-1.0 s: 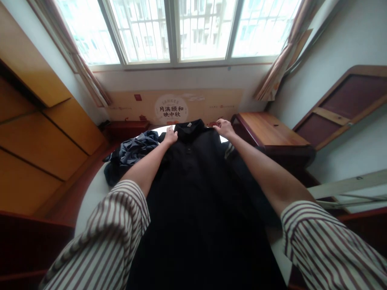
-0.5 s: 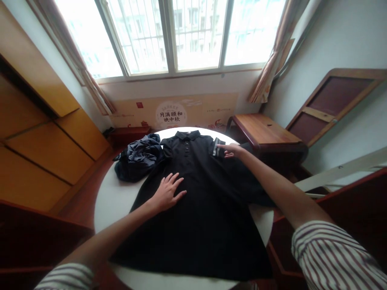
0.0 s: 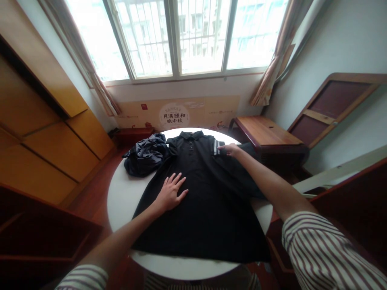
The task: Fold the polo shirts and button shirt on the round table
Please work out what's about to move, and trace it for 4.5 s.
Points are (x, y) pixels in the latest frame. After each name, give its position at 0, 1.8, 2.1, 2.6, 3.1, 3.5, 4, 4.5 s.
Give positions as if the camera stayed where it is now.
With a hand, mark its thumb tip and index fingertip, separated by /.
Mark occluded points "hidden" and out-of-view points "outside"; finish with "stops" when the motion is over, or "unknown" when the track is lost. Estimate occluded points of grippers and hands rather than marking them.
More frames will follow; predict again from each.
left hand: (187, 192)/(186, 178) (186, 191)/(186, 178) (187, 191)/(186, 178) (177, 170)/(178, 167) (174, 150)/(169, 148) (162, 136)/(163, 128) (176, 152)/(168, 144) (168, 145)/(166, 144)

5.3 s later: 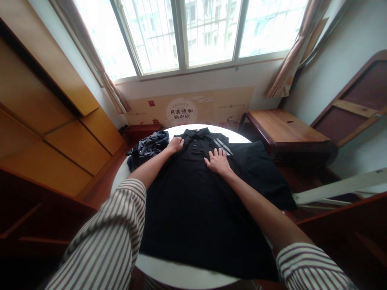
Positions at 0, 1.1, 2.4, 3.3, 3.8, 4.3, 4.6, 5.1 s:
black polo shirt: (197, 196) (200, 197) (196, 190) (195, 189) (195, 190) (195, 194) (195, 194) (201, 187)
left hand: (183, 143)/(182, 144) (170, 134)/(170, 132) (127, 239)/(141, 235) (125, 232)/(139, 223) (121, 238)/(119, 252) (143, 205)/(136, 208) (175, 134)/(174, 138) (179, 137)/(176, 136)
right hand: (205, 159)/(210, 152) (226, 128)/(228, 126) (279, 269)/(259, 260) (256, 250)/(235, 233) (293, 271)/(261, 252) (259, 211)/(254, 209) (225, 132)/(225, 133) (215, 134)/(217, 133)

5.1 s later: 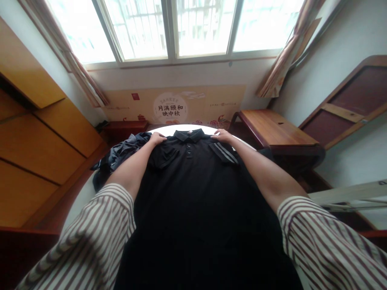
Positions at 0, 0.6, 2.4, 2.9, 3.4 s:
black polo shirt: (197, 208) (196, 213) (194, 258) (195, 261) (198, 228)
left hand: (168, 139)/(165, 138) (166, 129)/(163, 126) (130, 184)/(128, 184) (143, 187)/(139, 182) (140, 155)/(138, 147)
right hand: (212, 137)/(214, 136) (214, 129)/(214, 130) (249, 182)/(254, 185) (239, 185)/(244, 181) (235, 153)/(241, 145)

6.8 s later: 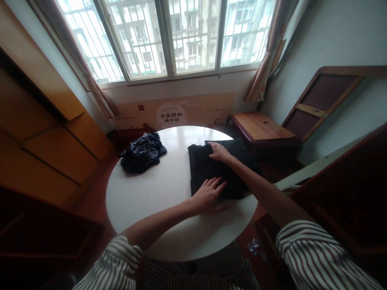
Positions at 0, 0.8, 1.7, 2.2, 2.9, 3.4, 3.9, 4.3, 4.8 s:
black polo shirt: (215, 171) hidden (215, 174) (204, 176) (179, 201) (180, 199) stops
left hand: (228, 207)/(227, 183) (204, 185)/(206, 182) (193, 146)/(187, 146) (183, 164)/(176, 155) (155, 165)/(156, 163) (157, 161)/(157, 163) (168, 159)/(170, 157) (183, 152)/(182, 154) (186, 158)/(188, 154)

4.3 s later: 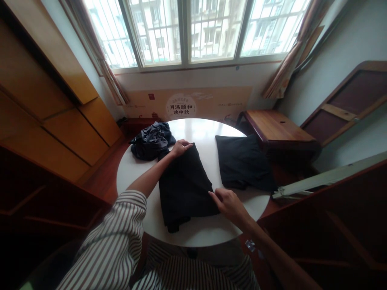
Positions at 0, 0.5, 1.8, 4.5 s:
black polo shirt: (186, 187) (185, 187) (188, 185) (246, 163)
left hand: (193, 144)/(191, 147) (195, 150)/(198, 146) (199, 151)/(199, 145) (232, 169)/(219, 160)
right hand: (209, 192)/(216, 201) (200, 187)/(201, 191) (162, 242)/(155, 212) (251, 143)/(257, 139)

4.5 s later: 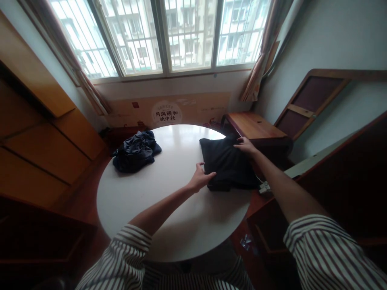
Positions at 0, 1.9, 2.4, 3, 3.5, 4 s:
gray button shirt: (137, 146) (134, 126) (199, 206) (199, 201) (196, 200) (198, 204)
left hand: (216, 172)/(205, 164) (113, 117)/(118, 116) (159, 182)/(162, 182) (154, 180)/(155, 194) (160, 172)/(158, 177) (162, 183)/(166, 179)
right hand: (232, 145)/(237, 140) (169, 187)/(169, 172) (176, 180)/(172, 182) (179, 180)/(174, 179) (181, 173)/(176, 172) (181, 174)/(179, 173)

